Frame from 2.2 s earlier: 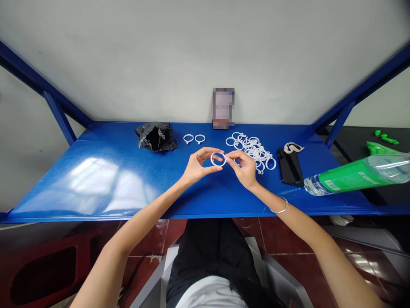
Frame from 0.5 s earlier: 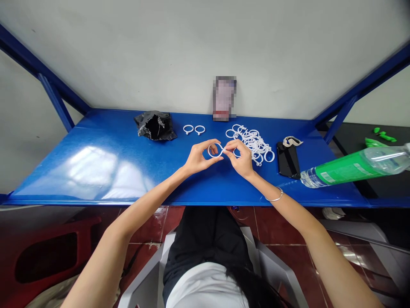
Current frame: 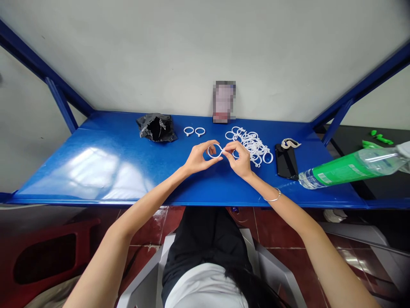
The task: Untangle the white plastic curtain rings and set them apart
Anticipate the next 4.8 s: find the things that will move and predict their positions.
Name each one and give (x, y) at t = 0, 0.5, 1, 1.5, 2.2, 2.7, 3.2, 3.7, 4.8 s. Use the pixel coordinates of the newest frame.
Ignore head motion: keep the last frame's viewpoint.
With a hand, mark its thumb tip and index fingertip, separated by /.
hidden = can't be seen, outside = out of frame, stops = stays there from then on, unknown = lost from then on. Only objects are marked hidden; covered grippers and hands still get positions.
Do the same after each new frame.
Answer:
white plastic curtain ring: (215, 151) (217, 145) (217, 146) (221, 144) (224, 149) (225, 150) (225, 150) (223, 149) (222, 142)
left hand: (224, 158)/(220, 145) (226, 153)/(225, 143) (224, 156)/(227, 145) (227, 152)/(228, 137) (231, 156)/(234, 143) (232, 157)/(233, 147) (232, 157)/(232, 149) (228, 154)/(230, 147) (226, 148)/(227, 136)
right hand: (223, 150)/(225, 152) (226, 147)/(227, 148) (225, 147)/(226, 148) (230, 146)/(229, 146) (228, 148)/(225, 148) (228, 150)/(226, 151) (227, 150)/(225, 151) (225, 149)/(224, 147) (229, 144)/(229, 142)

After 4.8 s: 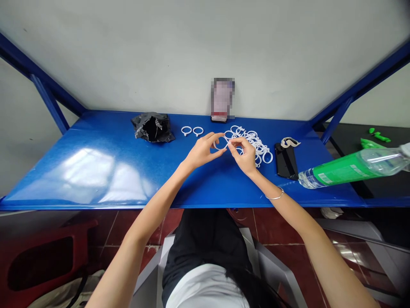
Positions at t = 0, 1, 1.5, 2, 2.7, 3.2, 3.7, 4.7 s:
white plastic curtain ring: (221, 143) (217, 149) stops
left hand: (226, 149)/(227, 136) (221, 156)/(219, 141) (222, 157)/(220, 143) stops
right hand: (229, 144)/(228, 143) (225, 148)/(224, 148) (225, 149)/(224, 147) (225, 149)/(224, 150) (226, 149)/(224, 145) (228, 150)/(226, 151) (228, 151)/(226, 156) (227, 149)/(227, 152)

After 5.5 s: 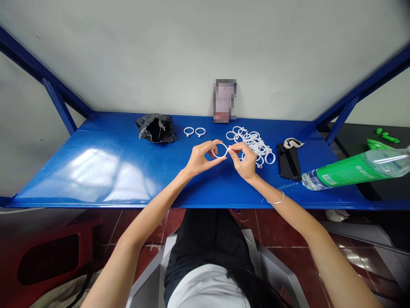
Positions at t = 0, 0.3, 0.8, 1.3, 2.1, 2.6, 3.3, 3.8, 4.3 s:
white plastic curtain ring: (220, 151) (219, 149) (221, 151) (222, 150) (234, 147) (230, 150) (228, 148) stops
left hand: (226, 157)/(223, 144) (226, 157)/(223, 141) (225, 157)/(226, 142) (228, 158)/(227, 143) (224, 153)/(222, 141) (224, 153)/(223, 151) (220, 150)/(220, 150) (219, 149)/(219, 149) (218, 150)/(217, 152)
right hand: (229, 150)/(229, 151) (229, 149)/(228, 148) (226, 153)/(224, 152) (228, 151)/(224, 144) (230, 143)/(227, 146) (231, 145)/(225, 141) (220, 155)/(222, 142) (220, 154)/(222, 143) (220, 152)/(221, 139)

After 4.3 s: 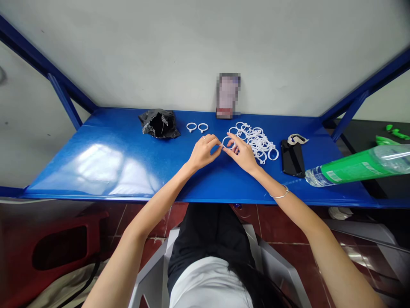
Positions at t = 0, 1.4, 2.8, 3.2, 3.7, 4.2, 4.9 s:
white plastic curtain ring: (228, 142) (213, 132) (214, 129) stops
white plastic curtain ring: (234, 131) (234, 131) (231, 142) (228, 146) (225, 145) (222, 141) (223, 142)
left hand: (221, 145)/(220, 147) (215, 138)/(214, 140) (226, 152)/(227, 147) (228, 150)/(222, 150) (225, 140)/(218, 147) (223, 134)/(218, 144) (231, 148)/(226, 138)
right hand: (223, 147)/(224, 134) (227, 148)/(226, 139) (229, 148)/(224, 144) (232, 145)/(227, 143) (230, 146)/(226, 143) (228, 144)/(225, 144) (229, 142)/(225, 143)

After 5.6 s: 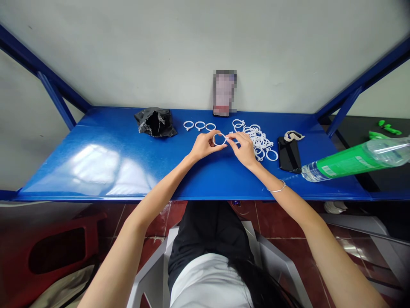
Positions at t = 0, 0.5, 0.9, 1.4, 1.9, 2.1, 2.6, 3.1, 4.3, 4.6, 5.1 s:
left hand: (228, 145)/(222, 137) (228, 147)/(222, 140) (229, 147)/(223, 138) (227, 142)/(219, 142) (223, 131)/(217, 148) (221, 129)/(216, 149) (227, 138)/(223, 137) (231, 146)/(226, 134) (230, 145)/(221, 137) (230, 146)/(221, 138) (229, 148)/(221, 139)

